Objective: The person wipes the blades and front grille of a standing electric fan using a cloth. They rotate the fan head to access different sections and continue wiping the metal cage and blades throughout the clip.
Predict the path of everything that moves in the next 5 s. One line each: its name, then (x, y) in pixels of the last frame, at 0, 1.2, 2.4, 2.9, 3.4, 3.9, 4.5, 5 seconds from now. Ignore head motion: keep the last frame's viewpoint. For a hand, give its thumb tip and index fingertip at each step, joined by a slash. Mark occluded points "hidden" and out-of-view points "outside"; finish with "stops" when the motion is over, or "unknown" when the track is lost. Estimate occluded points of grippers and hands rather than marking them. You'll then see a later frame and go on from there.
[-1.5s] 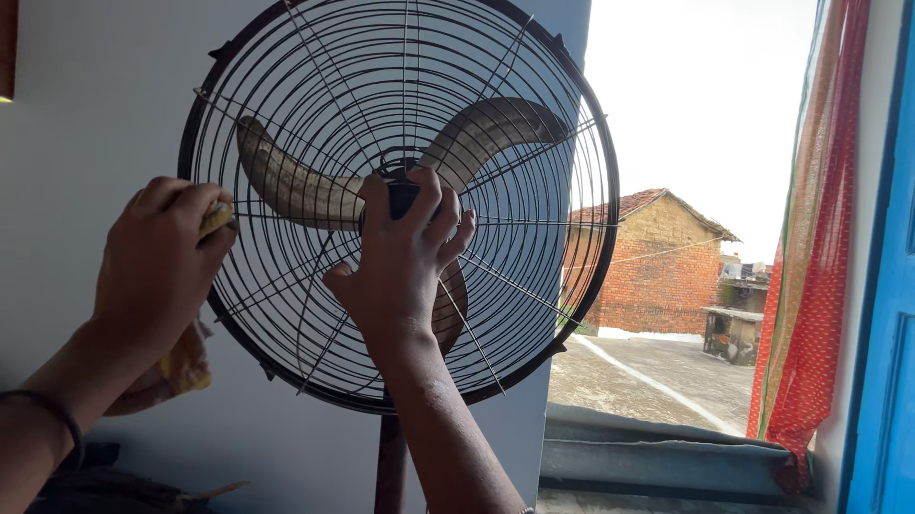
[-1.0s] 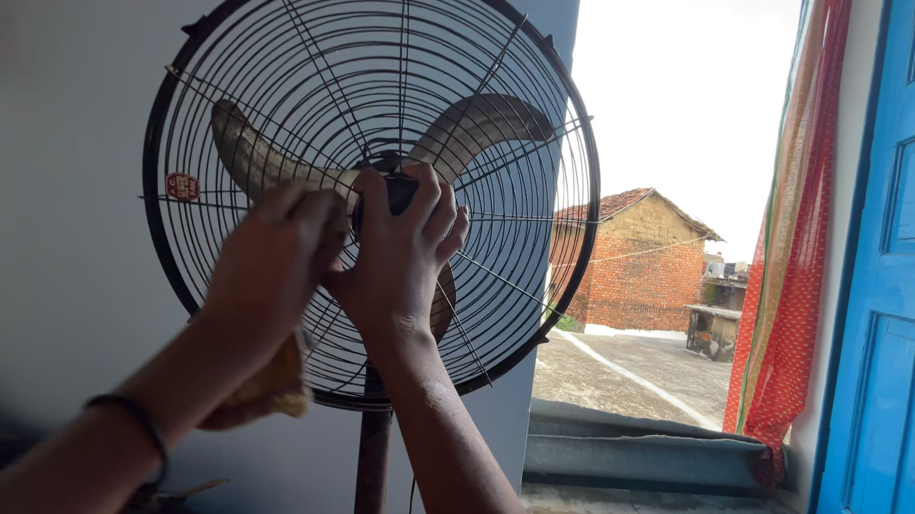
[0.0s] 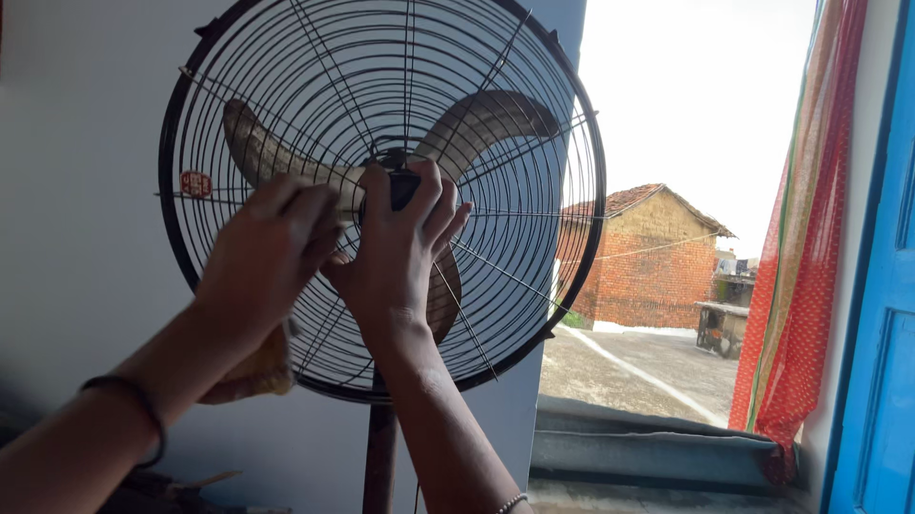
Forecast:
yellow cleaning cloth: (260, 360) (178, 356) (123, 322) (225, 353) (125, 336) (160, 339) (111, 331) (95, 360)
black pedestal fan: (386, 191) (384, 187) (384, 184) (376, 189) (387, 186) (378, 187) (366, 182) (363, 185)
left hand: (331, 243)/(324, 198) (259, 217)/(250, 180) (175, 186)/(162, 164) (268, 219)/(254, 181) (187, 195)/(174, 167) (244, 219)/(229, 176) (92, 230)/(106, 234) (114, 241)/(129, 235)
right hand: (329, 260)/(368, 177) (229, 304)/(280, 193) (279, 268)/(264, 186) (271, 274)/(268, 188) (273, 268)/(265, 185) (261, 272)/(262, 187) (233, 278)/(271, 190) (154, 339)/(166, 181)

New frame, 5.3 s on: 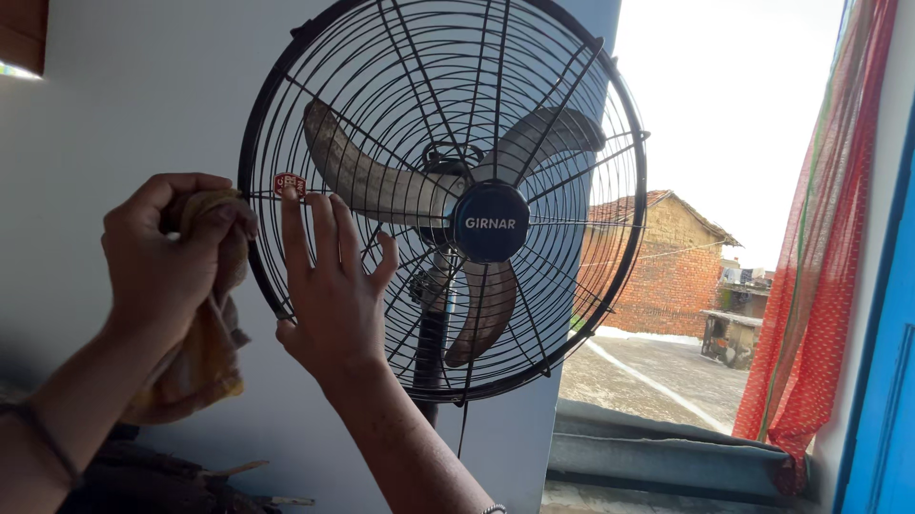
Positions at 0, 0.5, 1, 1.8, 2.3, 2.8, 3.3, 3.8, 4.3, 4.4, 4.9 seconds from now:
yellow cleaning cloth: (204, 321) (230, 375) (237, 395) (224, 357) (230, 382) (262, 384) (222, 368) (249, 379) (199, 386) (190, 344) (263, 433)
left hand: (224, 207)/(224, 194) (243, 260)/(242, 247) (244, 288)/(246, 268) (239, 238)/(232, 230) (244, 259)/(233, 251) (255, 282)/(247, 276) (241, 255)/(239, 238) (249, 275)/(243, 264) (236, 263)/(231, 254) (232, 215)/(221, 204) (276, 324)/(266, 309)
right hand: (287, 323)/(296, 198) (302, 310)/(303, 202) (303, 311)/(304, 203) (305, 314)/(304, 203) (310, 308)/(302, 202) (306, 318)/(308, 207) (315, 317)/(306, 205) (313, 310)/(305, 208) (308, 321)/(303, 207) (312, 319)/(300, 206) (301, 326)/(306, 208)

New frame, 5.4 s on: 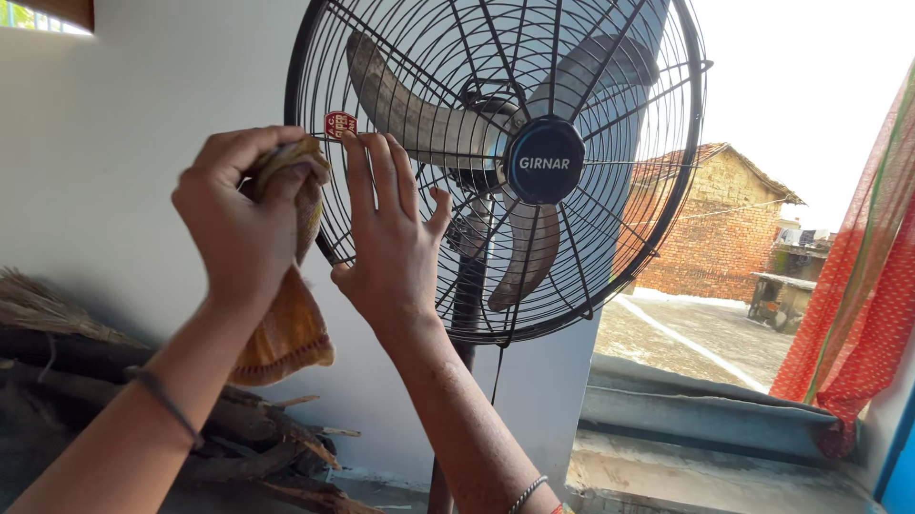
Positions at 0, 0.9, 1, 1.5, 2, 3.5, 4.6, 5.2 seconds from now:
yellow cleaning cloth: (290, 293) (286, 301) (302, 313) (294, 326) (312, 359) (298, 320) (314, 391) (286, 306)
left hand: (292, 158)/(292, 133) (294, 163)/(316, 151) (301, 186)/(322, 175) (294, 204)/(291, 190) (312, 262)/(314, 244) (303, 179)/(309, 175) (327, 266)/(338, 245) (289, 172)/(305, 151)

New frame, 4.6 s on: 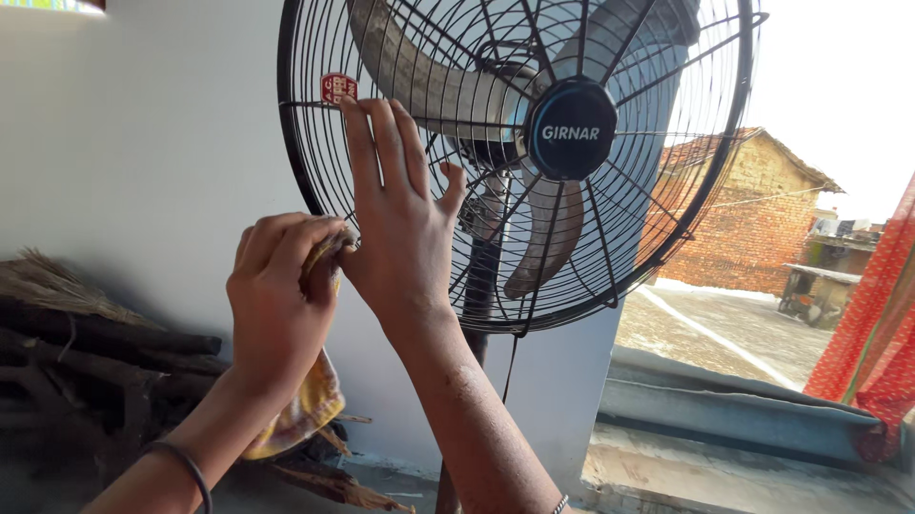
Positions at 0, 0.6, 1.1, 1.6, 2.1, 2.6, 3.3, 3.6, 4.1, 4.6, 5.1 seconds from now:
yellow cleaning cloth: (307, 378) (278, 287) (296, 354) (308, 367) (300, 302) (301, 358) (354, 284) (337, 139) (345, 221) (336, 182) (331, 185)
black pedestal fan: (522, 124) (519, 124) (524, 125) (521, 124) (515, 123) (512, 129) (492, 117) (492, 119) (478, 111) (490, 108) (477, 102)
left hand: (323, 245)/(334, 222) (282, 141)/(299, 118) (320, 233)/(346, 196) (318, 236)/(339, 193) (299, 178)/(323, 138) (322, 233)/(332, 207) (232, 112)/(266, 131) (268, 139)/(320, 137) (258, 144)/(311, 144) (275, 149)/(321, 156) (270, 140)/(337, 155)
right hand: (354, 233)/(354, 105) (349, 246)/(355, 107) (353, 228)/(359, 102) (348, 238)/(353, 102) (351, 238)/(353, 103) (347, 249)/(351, 114) (366, 236)/(375, 197) (359, 148)/(345, 76) (316, 233)/(319, 180) (327, 139)/(312, 110) (315, 175)/(332, 134)

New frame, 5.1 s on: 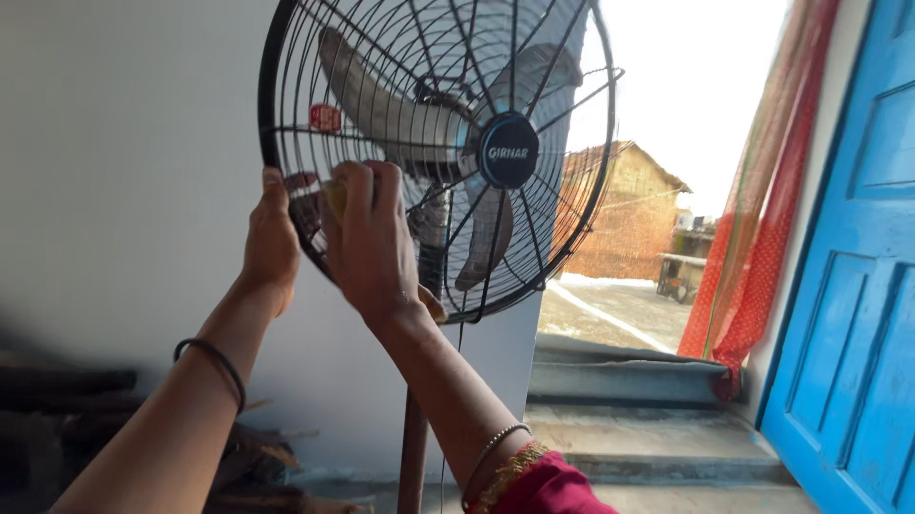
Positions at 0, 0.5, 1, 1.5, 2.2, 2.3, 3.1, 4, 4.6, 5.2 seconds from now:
yellow cleaning cloth: (340, 211) (329, 207) (313, 172) (345, 242) (350, 237) (353, 238) (341, 238) (325, 238) (320, 187) (322, 130)
left hand: (266, 176)/(318, 187) (262, 168)/(306, 182) (257, 157)/(292, 169) (264, 163)/(318, 183) (273, 167)/(323, 185) (274, 166)/(326, 186) (273, 160)/(322, 184) (284, 167)/(336, 208) (295, 161)/(333, 181) (296, 163)/(315, 173)
right hand: (324, 204)/(342, 170) (336, 192)/(336, 166) (317, 165)/(321, 116) (347, 232)/(340, 197) (352, 223)/(349, 199) (358, 234)/(351, 198) (334, 221)/(340, 191) (333, 223)/(331, 204) (333, 193)/(334, 157) (340, 120)/(348, 93)

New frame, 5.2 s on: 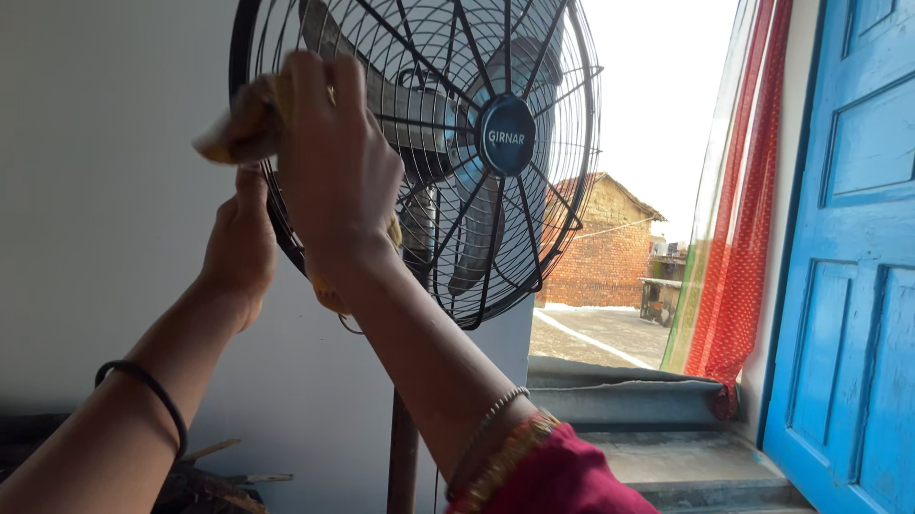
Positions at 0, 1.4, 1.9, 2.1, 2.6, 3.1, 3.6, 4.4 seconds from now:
yellow cleaning cloth: (272, 128) (337, 227) (319, 172) (323, 216) (307, 149) (321, 225) (358, 208) (375, 203)
left hand: (247, 169)/(274, 181) (293, 151)/(264, 171) (292, 143)/(259, 167) (284, 143)/(257, 161) (280, 147)/(254, 168) (285, 148)/(260, 169) (293, 142)/(267, 162) (296, 147)/(264, 163)
right hand: (293, 118)/(300, 86) (342, 210)/(348, 186) (328, 140)/(350, 132) (337, 193)/(352, 180) (295, 132)/(321, 95) (334, 190)/(331, 179) (382, 188)/(382, 164) (408, 198)/(406, 177)

